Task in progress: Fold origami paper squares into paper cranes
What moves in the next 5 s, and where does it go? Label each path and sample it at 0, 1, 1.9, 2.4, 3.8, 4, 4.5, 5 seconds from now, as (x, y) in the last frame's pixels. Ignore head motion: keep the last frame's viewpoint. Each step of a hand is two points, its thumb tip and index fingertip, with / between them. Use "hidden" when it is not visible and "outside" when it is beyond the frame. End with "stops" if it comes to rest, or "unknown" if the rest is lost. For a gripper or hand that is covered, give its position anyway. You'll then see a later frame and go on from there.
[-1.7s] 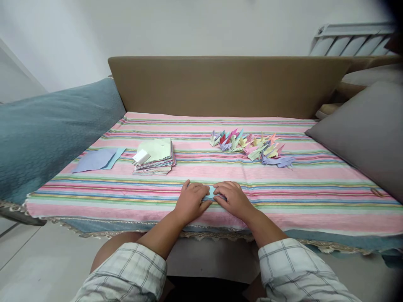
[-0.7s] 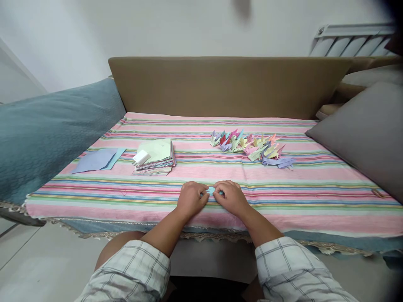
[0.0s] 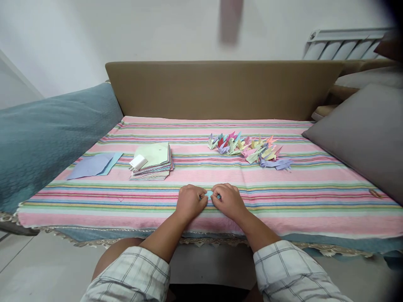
light blue origami paper: (210, 195) (212, 196) (211, 195) (213, 195) (198, 196) (205, 196) stops
left hand: (205, 197)/(206, 202) (201, 200)/(212, 198) (202, 200)/(213, 199) (202, 200)/(211, 199) (185, 198)/(193, 196) (207, 203)/(207, 201) (209, 201)/(206, 201) (206, 197)/(205, 192)
right hand: (215, 196)/(215, 199) (224, 196)/(213, 194) (216, 209)/(211, 194) (217, 215)/(217, 194) (209, 208)/(204, 200) (211, 201)/(204, 198) (211, 190)/(208, 191) (210, 192)/(209, 192)

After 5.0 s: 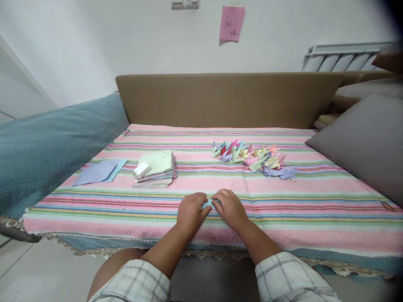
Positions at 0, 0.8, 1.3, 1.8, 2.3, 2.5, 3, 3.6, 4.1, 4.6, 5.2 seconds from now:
light blue origami paper: (208, 202) (212, 203) (212, 203) (208, 204) (212, 194) (210, 195) (210, 194) (210, 195) (211, 195) (212, 198) (215, 203)
left hand: (210, 206)/(209, 201) (212, 207)/(211, 207) (211, 209)/(210, 209) (203, 196)/(206, 191) (213, 198)/(213, 195) (213, 198)/(208, 200) (211, 198)/(205, 196) (212, 198)/(208, 197) (217, 205)/(211, 200) (213, 201)/(207, 199) (216, 205)/(206, 195)
right hand: (213, 200)/(212, 200) (215, 207)/(212, 206) (215, 208)/(212, 207) (212, 207)/(211, 205) (217, 196)/(212, 197) (216, 196)/(212, 198) (215, 196)/(210, 194) (214, 197)/(211, 196) stops

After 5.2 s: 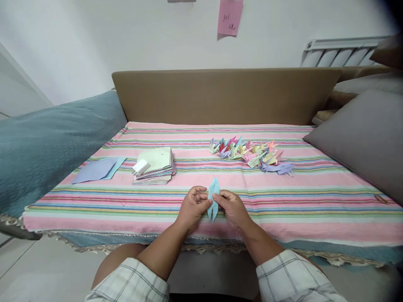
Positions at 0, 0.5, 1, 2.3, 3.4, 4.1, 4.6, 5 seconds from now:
left hand: (214, 200)/(205, 191) (219, 207)/(210, 194) (220, 212)/(212, 196) (211, 206)/(216, 199) (215, 211)/(219, 205) (216, 206)/(215, 205) (214, 201)/(212, 204) (212, 199)/(211, 204)
right hand: (213, 195)/(215, 200) (212, 198)/(213, 202) (217, 194)/(218, 198) (218, 202)/(211, 203) (225, 207)/(218, 207) (220, 202)/(219, 203) (219, 199)/(220, 201) (219, 196)/(221, 202)

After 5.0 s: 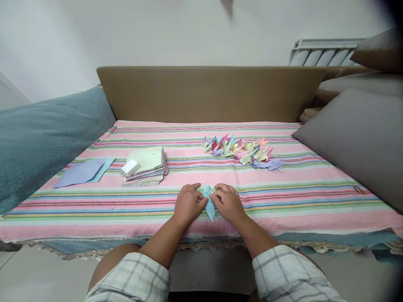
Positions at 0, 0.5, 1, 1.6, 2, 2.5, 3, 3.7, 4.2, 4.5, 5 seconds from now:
light blue origami paper: (210, 204) (209, 204) (209, 204) (210, 205) (210, 204) (210, 204) (209, 203) (208, 200) (207, 189) (205, 197) (210, 203)
left hand: (205, 198)/(204, 203) (205, 200)/(205, 196) (206, 200)/(208, 192) (207, 201)/(208, 189) (206, 200)/(206, 187) (206, 201)/(206, 198) (205, 201)/(205, 189) (205, 194)/(196, 178) (208, 196)/(206, 188) (204, 192)/(202, 189) (199, 198)/(206, 193)
right hand: (212, 195)/(214, 201) (211, 196)/(215, 200) (212, 196)/(215, 200) (213, 196)/(211, 198) (214, 198)/(211, 195) (214, 198)/(210, 191) (214, 197)/(210, 188) (210, 196)/(210, 184) (208, 197)/(208, 191) (210, 198)/(206, 195) (211, 198)/(208, 198)

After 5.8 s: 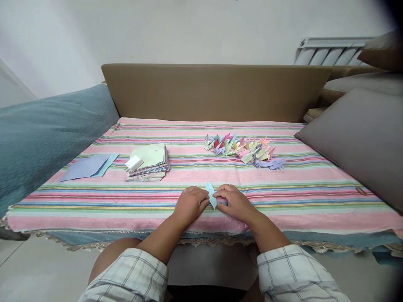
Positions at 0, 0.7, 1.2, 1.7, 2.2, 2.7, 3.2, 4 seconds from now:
left hand: (209, 201)/(212, 199) (208, 196)/(207, 203) (208, 195)/(206, 203) (209, 196)/(207, 203) (209, 197)/(207, 202) (209, 196)/(210, 189) (209, 196)/(212, 190) (208, 197)/(207, 185)
right hand: (218, 203)/(212, 196) (214, 194)/(215, 197) (215, 196)/(215, 197) (214, 198)/(216, 201) (214, 196)/(217, 200) (214, 196)/(217, 196) stops

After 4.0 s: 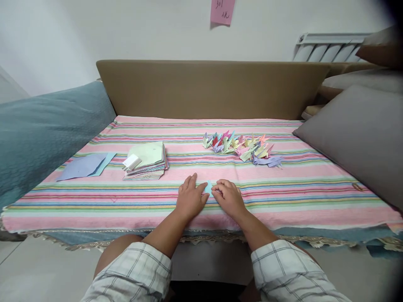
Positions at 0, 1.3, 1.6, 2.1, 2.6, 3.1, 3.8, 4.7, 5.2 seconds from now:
light blue origami paper: (208, 188) (211, 190) (208, 186) (203, 182) (204, 182) (209, 184) stops
left hand: (207, 195)/(206, 184) (212, 196)/(202, 174) (212, 193)/(205, 181) (205, 188)/(200, 185) (209, 190)/(202, 185) (206, 190)/(206, 188) (211, 193)/(206, 191) stops
right hand: (214, 191)/(212, 189) (212, 187)/(212, 186) (216, 183)/(214, 181) (209, 188)/(210, 187) (208, 189)/(207, 190) (211, 187)/(210, 189) (210, 189)/(209, 188) (208, 192)/(210, 189) (209, 190)/(208, 183)

